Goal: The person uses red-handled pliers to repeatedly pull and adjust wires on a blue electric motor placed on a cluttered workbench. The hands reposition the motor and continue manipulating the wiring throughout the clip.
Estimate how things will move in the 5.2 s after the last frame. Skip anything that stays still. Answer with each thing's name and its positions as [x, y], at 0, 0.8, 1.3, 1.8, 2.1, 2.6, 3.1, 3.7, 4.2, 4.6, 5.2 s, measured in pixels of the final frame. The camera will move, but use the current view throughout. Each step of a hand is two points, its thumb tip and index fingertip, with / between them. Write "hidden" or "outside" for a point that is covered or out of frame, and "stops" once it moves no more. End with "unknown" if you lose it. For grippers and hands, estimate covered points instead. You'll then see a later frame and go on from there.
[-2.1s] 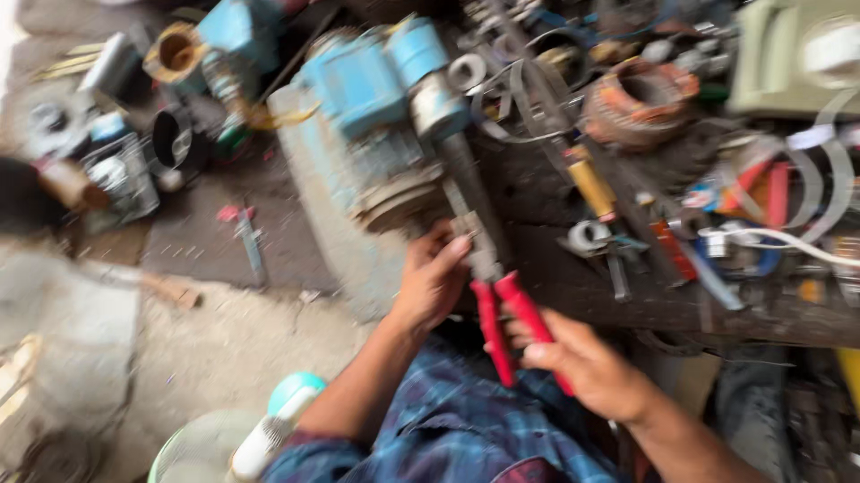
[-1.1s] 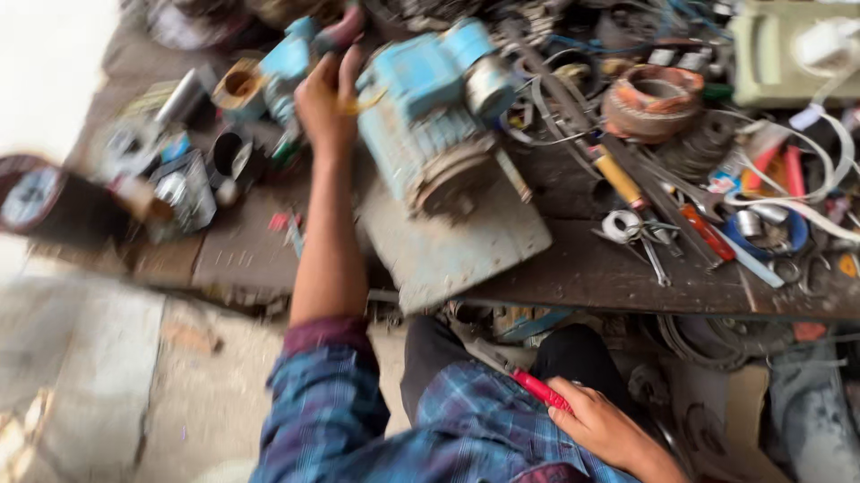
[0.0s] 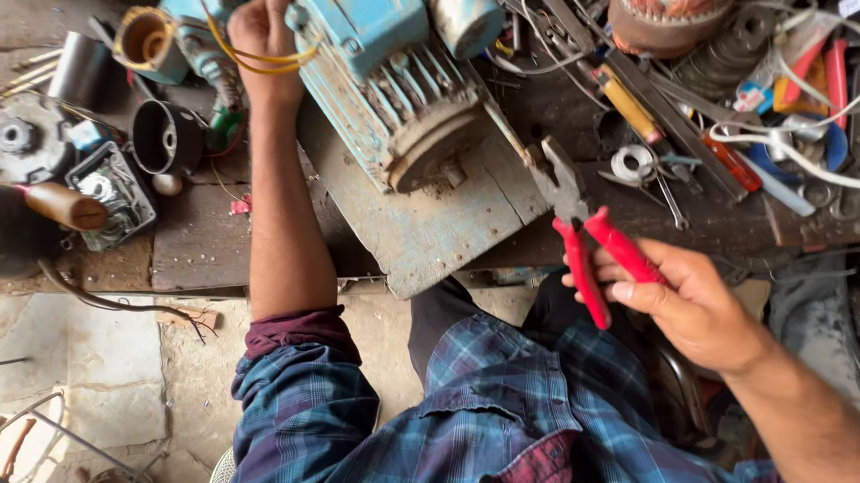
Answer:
red-handled pliers: [580, 225] [592, 228] [588, 218] [568, 254] [577, 246] [578, 229] [574, 229] [540, 327] [577, 331] [573, 321] [574, 316]
blue electric motor on base board: [390, 78] [380, 67] [378, 58] [380, 72] [382, 68] [387, 65] [387, 70] [374, 52] [401, 46] stops
left hand: outside/[271, 25] outside outside/[262, 24] outside/[264, 28] outside/[271, 16] outside/[275, 22] outside/[271, 27] outside/[259, 20] [407, 137]/[384, 115] [457, 147]/[488, 125] [485, 145]/[510, 124]
right hand: [623, 287]/[584, 246] [643, 297]/[576, 227] [607, 284]/[613, 199] [615, 318]/[568, 271] [622, 310]/[573, 258] [632, 296]/[580, 233] [614, 298]/[570, 238] [578, 370]/[552, 319] [584, 358]/[569, 334] [587, 341]/[569, 326] [591, 334]/[571, 325]

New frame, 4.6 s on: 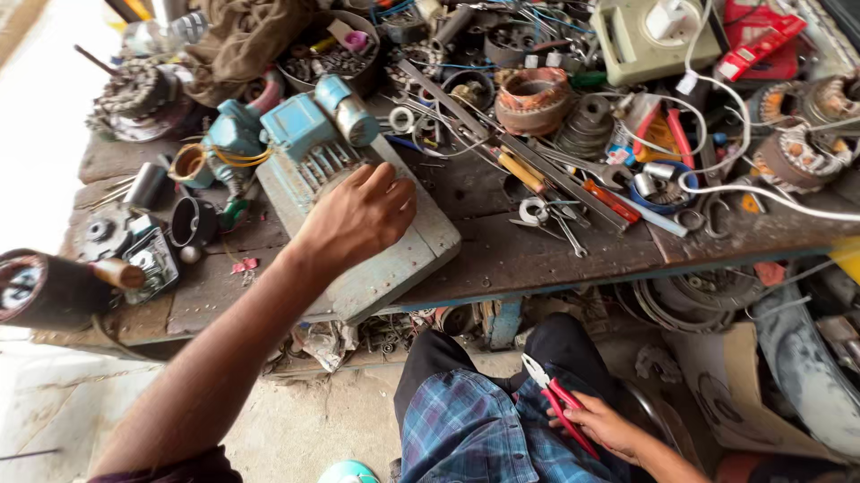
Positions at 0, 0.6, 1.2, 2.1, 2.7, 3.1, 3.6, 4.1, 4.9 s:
red-handled pliers: [554, 392] [554, 387] [561, 380] [565, 375] [533, 370] [461, 293] [444, 280] [432, 283] [450, 264]
blue electric motor on base board: [320, 154] [320, 154] [320, 154] [327, 167] [340, 181] stops
left hand: [387, 214]/[404, 199] [408, 213]/[416, 198] [454, 190]/[419, 219] [389, 213]/[403, 244] [398, 218]/[407, 242] [426, 264]/[439, 261] [410, 245]/[423, 250] [403, 240]/[418, 243] [424, 253]/[459, 241]
right hand: [566, 410]/[552, 398] [570, 404]/[554, 396] [574, 396]/[559, 388] [577, 389]/[560, 385] [553, 402]/[532, 378] [491, 332]/[458, 301] [470, 314]/[443, 291] [462, 318]/[431, 295] [473, 325]/[483, 265]

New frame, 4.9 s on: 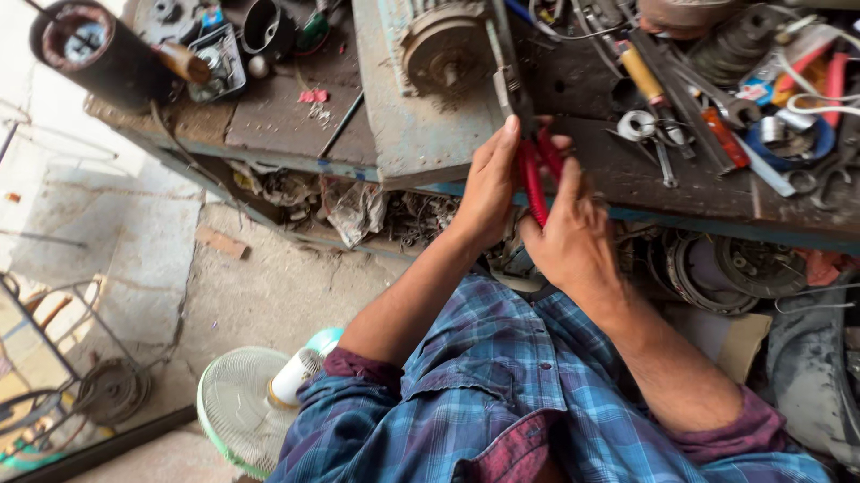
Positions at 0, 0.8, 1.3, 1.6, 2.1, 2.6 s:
red-handled pliers: [529, 145] [638, 123] [645, 113] [644, 114] [650, 111] [659, 111]
left hand: [509, 121]/[547, 122] [510, 91]/[490, 100] [500, 69]/[480, 100] [491, 69]/[477, 81] [329, 91]/[333, 101] [340, 104]/[339, 126]
right hand: [531, 218]/[567, 155] [617, 165]/[622, 139] [621, 167]/[624, 134] [621, 163]/[623, 137] [626, 164]/[625, 141] [630, 165]/[631, 143]

